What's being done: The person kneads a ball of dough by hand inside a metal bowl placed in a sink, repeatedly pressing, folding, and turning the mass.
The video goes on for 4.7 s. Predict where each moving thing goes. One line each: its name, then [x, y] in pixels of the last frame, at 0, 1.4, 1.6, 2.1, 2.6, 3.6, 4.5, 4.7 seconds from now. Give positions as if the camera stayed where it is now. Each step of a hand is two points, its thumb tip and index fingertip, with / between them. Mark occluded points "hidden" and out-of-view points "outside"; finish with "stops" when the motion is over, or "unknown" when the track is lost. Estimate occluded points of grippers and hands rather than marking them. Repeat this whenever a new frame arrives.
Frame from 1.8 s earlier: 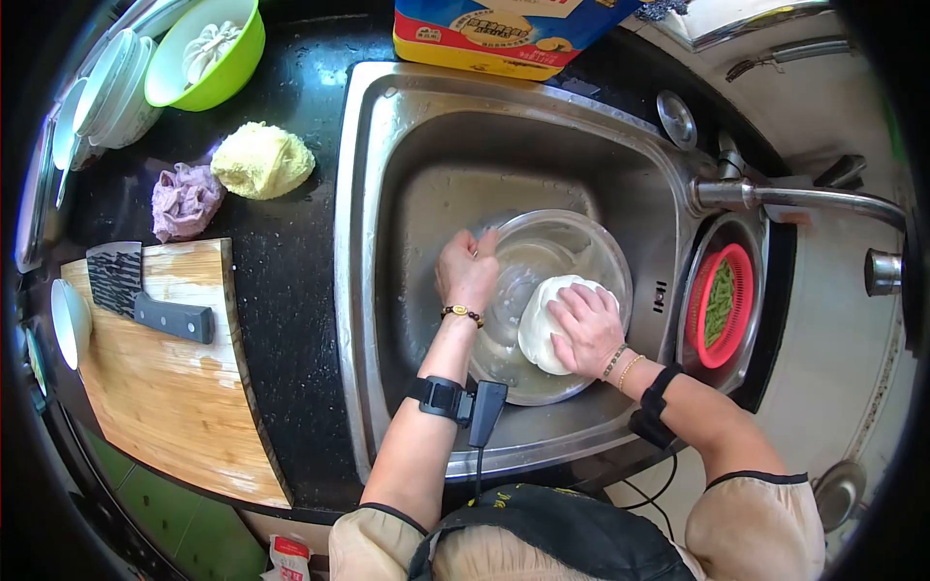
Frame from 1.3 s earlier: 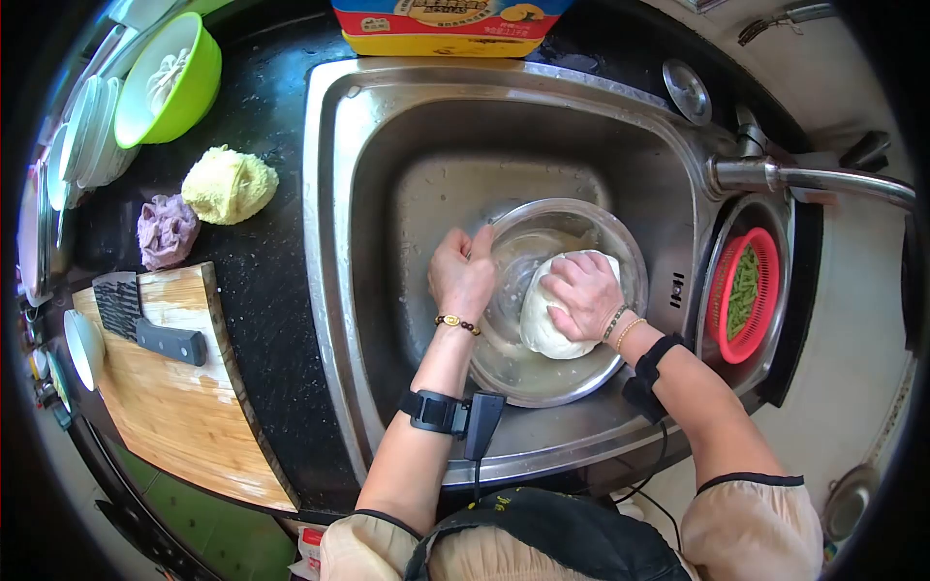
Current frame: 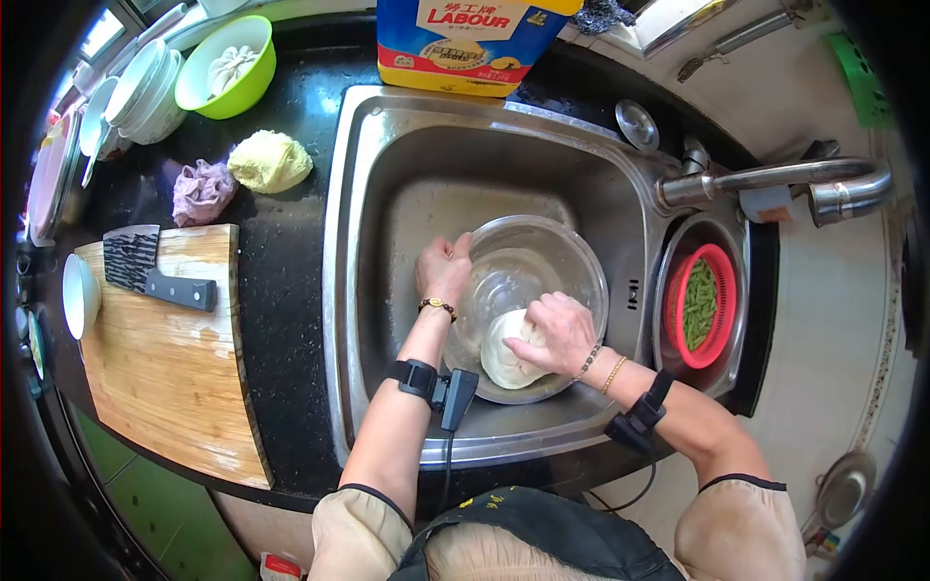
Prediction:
white dough ball: [516, 350] [521, 307] [531, 308] [554, 305] [535, 301] [523, 291] [553, 307] [531, 314]
right hand: [512, 343]/[536, 326] [472, 311]/[477, 300] [462, 343]/[469, 327] [534, 344]/[546, 332] [515, 322]/[516, 296] [462, 295]/[471, 284] [559, 315]/[571, 315] [521, 297]/[514, 278]

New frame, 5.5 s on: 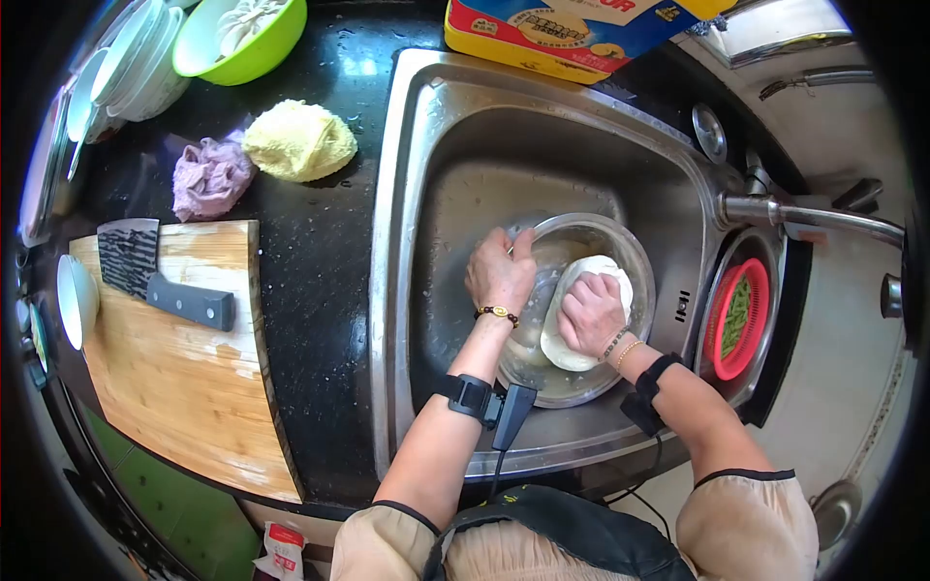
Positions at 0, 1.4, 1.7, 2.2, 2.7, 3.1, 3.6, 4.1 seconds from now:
white dough ball: [584, 312] [576, 304] [584, 316] [574, 346] [565, 328] [562, 318] [566, 324] [598, 338]
right hand: [563, 316]/[570, 308] [552, 273]/[569, 251] [581, 289]/[602, 274] [579, 390]/[605, 395] [559, 369]/[574, 362] [546, 351]/[552, 346] [523, 301]/[534, 293] [578, 385]/[593, 373]

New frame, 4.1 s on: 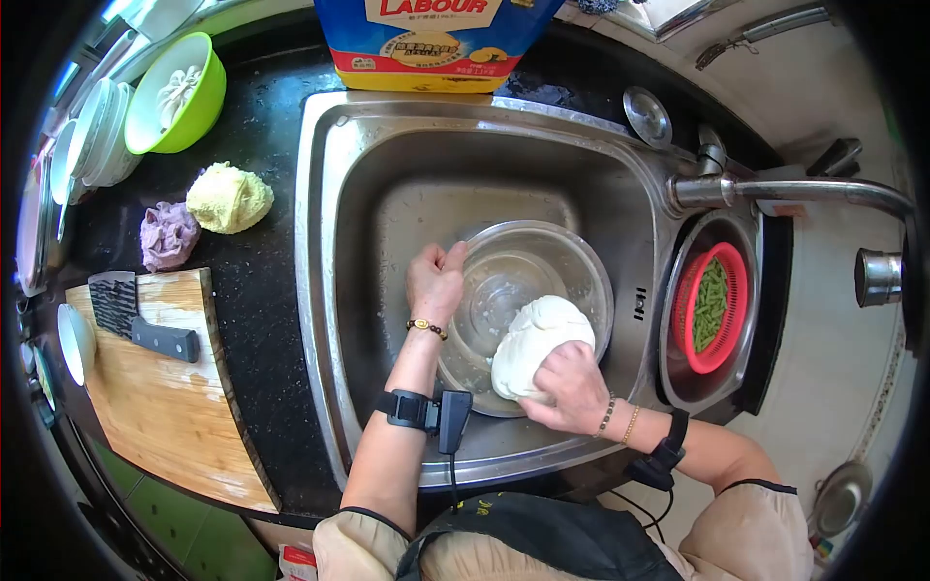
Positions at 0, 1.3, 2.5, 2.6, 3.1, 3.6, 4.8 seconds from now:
white dough ball: [542, 346] [527, 324] [513, 341] [513, 348] [530, 334] [504, 362] [510, 336]
right hand: [525, 395]/[539, 381] [463, 354]/[468, 341] [533, 310]/[549, 297] [537, 332]/[556, 309] [570, 307]/[584, 303] [546, 391]/[559, 367] [516, 367]/[512, 363]

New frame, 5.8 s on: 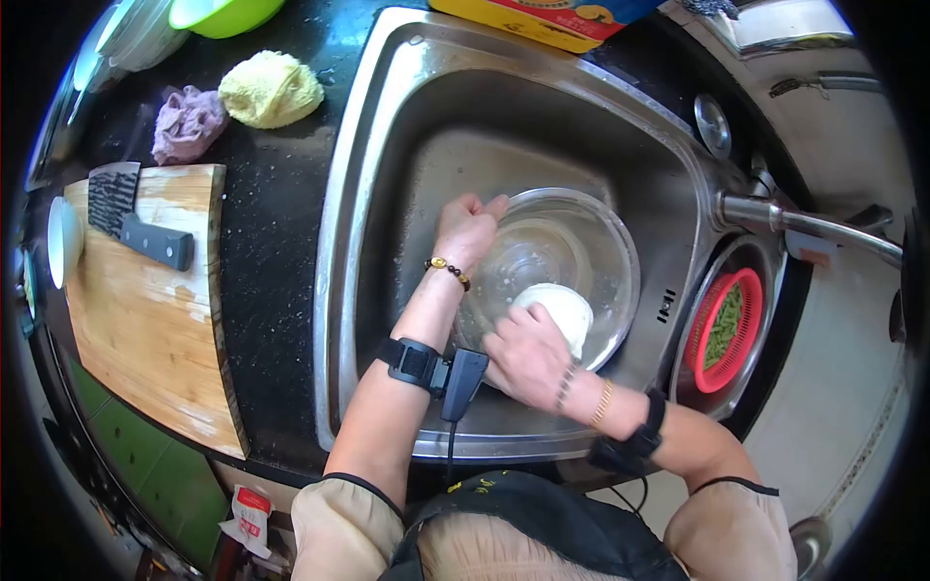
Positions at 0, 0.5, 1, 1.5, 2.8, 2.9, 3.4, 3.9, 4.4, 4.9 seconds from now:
white dough ball: [549, 322] [557, 318] [542, 318] [540, 304] [554, 306] [571, 311] [577, 316] [558, 304] [550, 296] [545, 290]
right hand: [491, 352]/[504, 349] [565, 289]/[570, 265] [529, 334]/[524, 304] [501, 298]/[506, 275] [480, 319]/[497, 303] [504, 365]/[526, 348] [560, 336]/[555, 318] [520, 345]/[522, 323] [491, 325]/[497, 312] [463, 294]/[465, 284]

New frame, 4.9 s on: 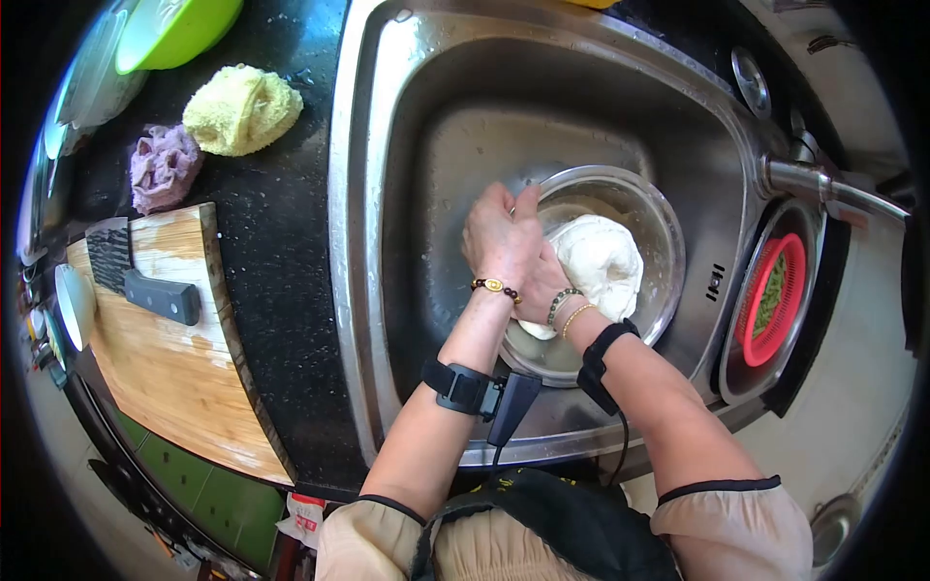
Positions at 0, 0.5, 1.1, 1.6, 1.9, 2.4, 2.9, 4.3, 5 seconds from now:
white dough ball: [587, 272] [577, 286] [589, 320] [558, 304] [588, 312] [559, 327] [566, 308] [568, 274] [614, 335]
right hand: [500, 284]/[500, 273] [592, 250]/[601, 227] [594, 341]/[636, 297] [557, 329]/[581, 272] [604, 333]/[638, 289] [540, 360]/[542, 318] [522, 311]/[527, 280] [534, 227]/[545, 210] [602, 369]/[620, 355]

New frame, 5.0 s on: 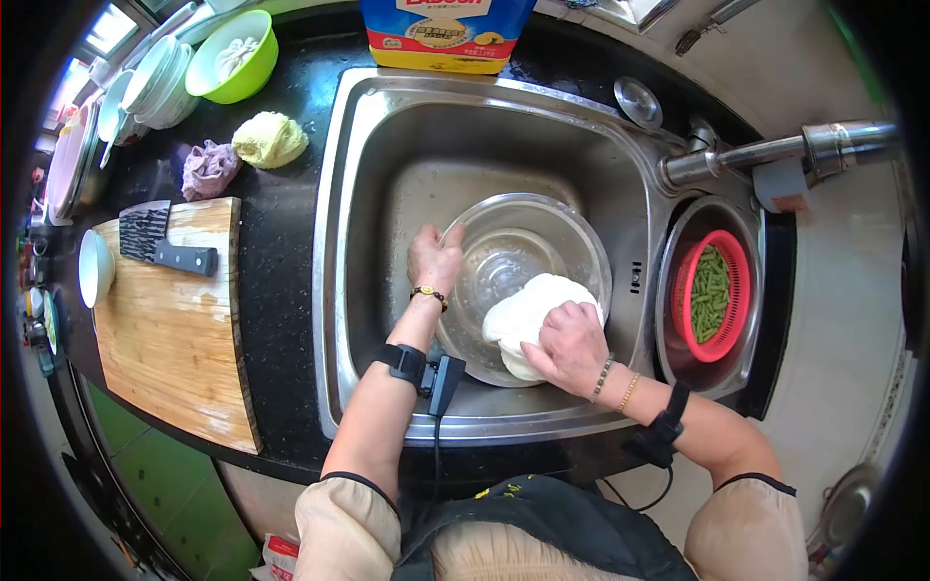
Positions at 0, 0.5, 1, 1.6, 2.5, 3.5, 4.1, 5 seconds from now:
white dough ball: [538, 322] [526, 301] [529, 297] [520, 293] [510, 310] [499, 295] [505, 294] [516, 275]
round metal mixing bowl: [522, 289] [514, 287] [511, 280] [518, 282] [522, 287] [516, 260] stops
left hand: [462, 227]/[443, 242] [461, 228]/[446, 244] [462, 227]/[447, 243] [460, 226]/[444, 244] [461, 230]/[443, 247] [438, 236]/[434, 264] [441, 234]/[438, 258] [443, 238]/[438, 266]
right hand: [530, 353]/[546, 341] [487, 334]/[487, 316] [465, 309]/[473, 300] [453, 287]/[453, 276] [524, 322]/[565, 294] [519, 333]/[536, 325] [502, 337]/[513, 327] [533, 291]/[533, 292]

